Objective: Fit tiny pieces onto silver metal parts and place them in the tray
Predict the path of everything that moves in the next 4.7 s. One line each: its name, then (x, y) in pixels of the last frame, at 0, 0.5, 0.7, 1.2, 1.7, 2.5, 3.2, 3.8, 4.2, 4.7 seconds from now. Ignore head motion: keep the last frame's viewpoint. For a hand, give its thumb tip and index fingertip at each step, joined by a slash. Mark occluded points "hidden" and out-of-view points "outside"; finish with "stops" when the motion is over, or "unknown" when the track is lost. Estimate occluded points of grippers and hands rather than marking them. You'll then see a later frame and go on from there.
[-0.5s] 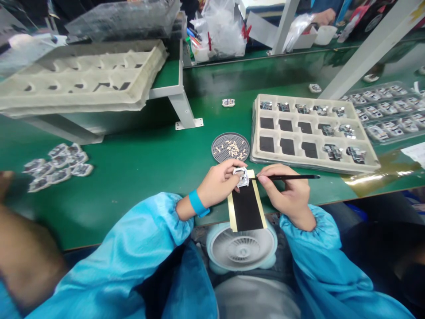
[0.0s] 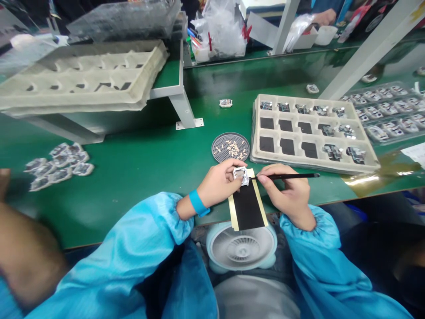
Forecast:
black tweezers: (289, 176) (285, 177) (283, 177) (280, 175) (287, 174) (319, 119) (281, 98) (303, 84) (251, 132) (241, 142)
white and silver square housing: (241, 176) (241, 175) (242, 175) (241, 175) (243, 175) (233, 166) (224, 156) (220, 152) (218, 155) (221, 153)
small circuit board: (266, 105) (266, 105) (266, 105) (266, 105) (266, 105) (266, 105) (266, 105) (272, 102) (230, 149) (229, 150)
left hand: (242, 181)/(246, 168) (242, 182)/(247, 168) (243, 181)/(247, 168) (244, 180)/(247, 166) (246, 176)/(249, 165) (244, 169)/(235, 156) (225, 150)/(227, 147) (227, 153)/(226, 145) (213, 139)/(223, 145) (211, 147)/(225, 142)
right hand: (260, 178)/(262, 176) (258, 179)/(260, 176) (256, 179)/(258, 175) (267, 180)/(268, 179) (264, 179)/(266, 177) (303, 115)/(293, 126) (279, 108)/(285, 106) (280, 96)/(278, 94) (234, 149)/(231, 147) (227, 156)/(232, 161)

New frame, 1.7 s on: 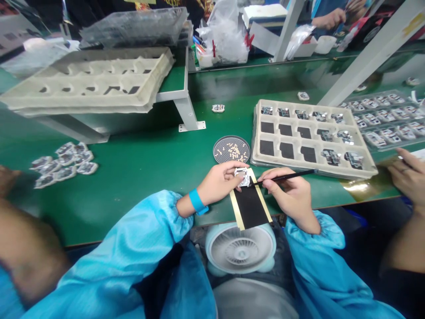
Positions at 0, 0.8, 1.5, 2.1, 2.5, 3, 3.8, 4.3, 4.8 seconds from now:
black tweezers: (286, 177) (317, 125) (281, 104) (301, 92) (251, 136) (242, 145) (247, 139) (241, 142) (241, 144)
white and silver square housing: (243, 177) (234, 168) (225, 159) (221, 155) (219, 157) (222, 156) stops
small circuit board: (267, 111) (267, 111) (267, 111) (272, 108) (231, 151) (230, 153) (229, 155) stops
left hand: (246, 178)/(249, 168) (244, 172)/(235, 159) (226, 153)/(228, 150) (228, 155)/(227, 148) (214, 142)/(224, 148) (213, 150)/(226, 145) (228, 163)/(227, 145) stops
right hand: (264, 182)/(265, 179) (301, 121)/(292, 131) (279, 113)/(284, 111) (279, 103)/(278, 100) (235, 152)/(232, 149) (228, 159)/(232, 164) (230, 157)/(237, 150) (231, 158)/(234, 146) (231, 160)/(234, 146)

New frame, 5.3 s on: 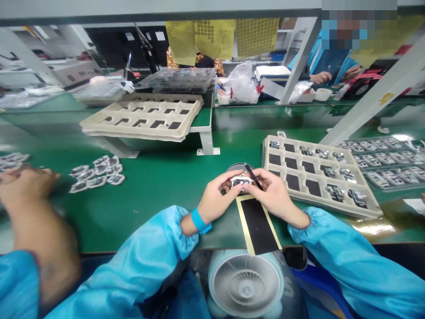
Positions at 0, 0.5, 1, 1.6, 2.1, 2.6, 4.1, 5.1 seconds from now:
black tweezers: (253, 176) (255, 180) (257, 186) (240, 168) (261, 162) (270, 172) (295, 192) (284, 203)
white and silver square housing: (240, 182) (241, 185) (238, 184) (217, 171) hidden hidden (156, 142) (156, 142)
white and silver square housing: hidden hidden hidden hidden hidden (191, 147) (243, 197) (239, 200)
left hand: (243, 186)/(244, 174) (242, 186)/(243, 181) (239, 187)/(243, 182) (219, 170)/(222, 171) (183, 135)/(176, 130) (199, 146)/(191, 140) (247, 212)/(248, 189) (242, 197)/(243, 194)
right hand: (242, 186)/(246, 180) (243, 185)/(247, 183) (247, 189)/(244, 184) (241, 174)/(239, 172) (254, 165)/(252, 166) (261, 178)/(259, 177) (274, 195)/(277, 192) (267, 206)/(271, 203)

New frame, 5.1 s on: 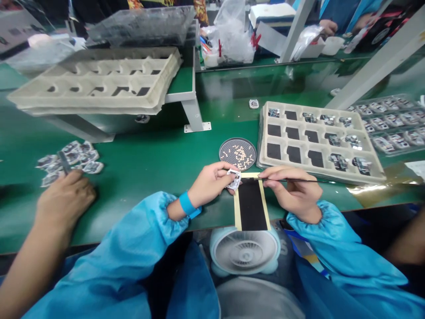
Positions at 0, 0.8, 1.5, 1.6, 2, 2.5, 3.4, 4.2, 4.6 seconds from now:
black tweezers: (286, 179) (281, 176) (277, 181) (278, 183) (272, 175) (273, 165) (276, 108) (251, 151) (247, 152)
white and silver square housing: (234, 180) (234, 177) (236, 177) (236, 177) (237, 178) (240, 180) (226, 172) (219, 160) (221, 158)
small circuit board: (274, 113) (274, 113) (274, 113) (274, 113) (274, 113) (274, 113) (272, 112) (232, 157) (232, 157)
left hand: (238, 176)/(239, 172) (235, 178)/(240, 167) (237, 180)/(240, 167) (237, 179)/(240, 167) (239, 181)/(242, 168) (239, 183)/(244, 171) (236, 172)/(233, 164) (222, 160)/(224, 151) (225, 165)/(227, 149)
right hand: (266, 184)/(271, 181) (262, 180)/(264, 174) (259, 187)/(257, 183) (260, 190)/(259, 188) (252, 180)/(252, 172) (251, 171)/(256, 168) (277, 110)/(278, 106) (235, 160)/(240, 164) (235, 160)/(242, 164)

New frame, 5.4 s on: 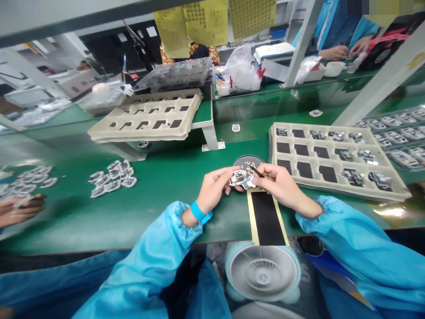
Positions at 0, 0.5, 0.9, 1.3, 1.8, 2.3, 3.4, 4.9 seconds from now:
black tweezers: (258, 173) (254, 171) (257, 170) (258, 170) (256, 170) (255, 174) (257, 176) (254, 182)
left hand: (234, 170)/(241, 168) (244, 185)/(242, 166) (244, 185)/(243, 166) (246, 186)/(243, 166) (245, 185)/(243, 167) (247, 186)/(247, 170) (247, 182)/(245, 173) (240, 187)/(247, 175)
right hand: (250, 181)/(259, 182) (245, 182)/(253, 188) (246, 176)/(252, 183) (246, 175)/(255, 183) (246, 176)/(254, 183) (245, 180)/(246, 176) (244, 180)/(249, 182) (250, 183)/(243, 182)

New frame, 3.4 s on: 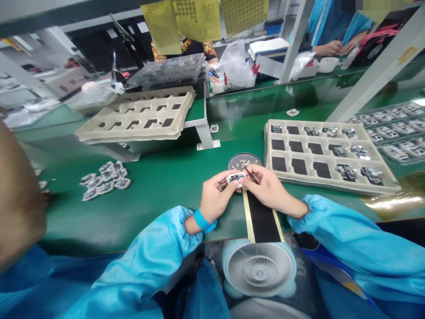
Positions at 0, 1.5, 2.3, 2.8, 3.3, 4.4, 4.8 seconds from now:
black tweezers: (251, 175) (248, 180) (281, 153) (282, 154) (296, 181) (284, 195) (283, 188)
white and silver square housing: (236, 179) (233, 183) hidden hidden (169, 148) stops
white and silver square housing: (214, 128) hidden hidden (190, 139) (215, 166) (248, 191) (250, 193)
left hand: (241, 180)/(240, 172) (235, 185)/(241, 174) unknown
right hand: (238, 179)/(243, 180) (244, 182)/(237, 180) (268, 155)/(266, 163) (272, 152)/(271, 164) (279, 187)/(280, 186) (264, 195)/(263, 191) (268, 190)/(269, 188)

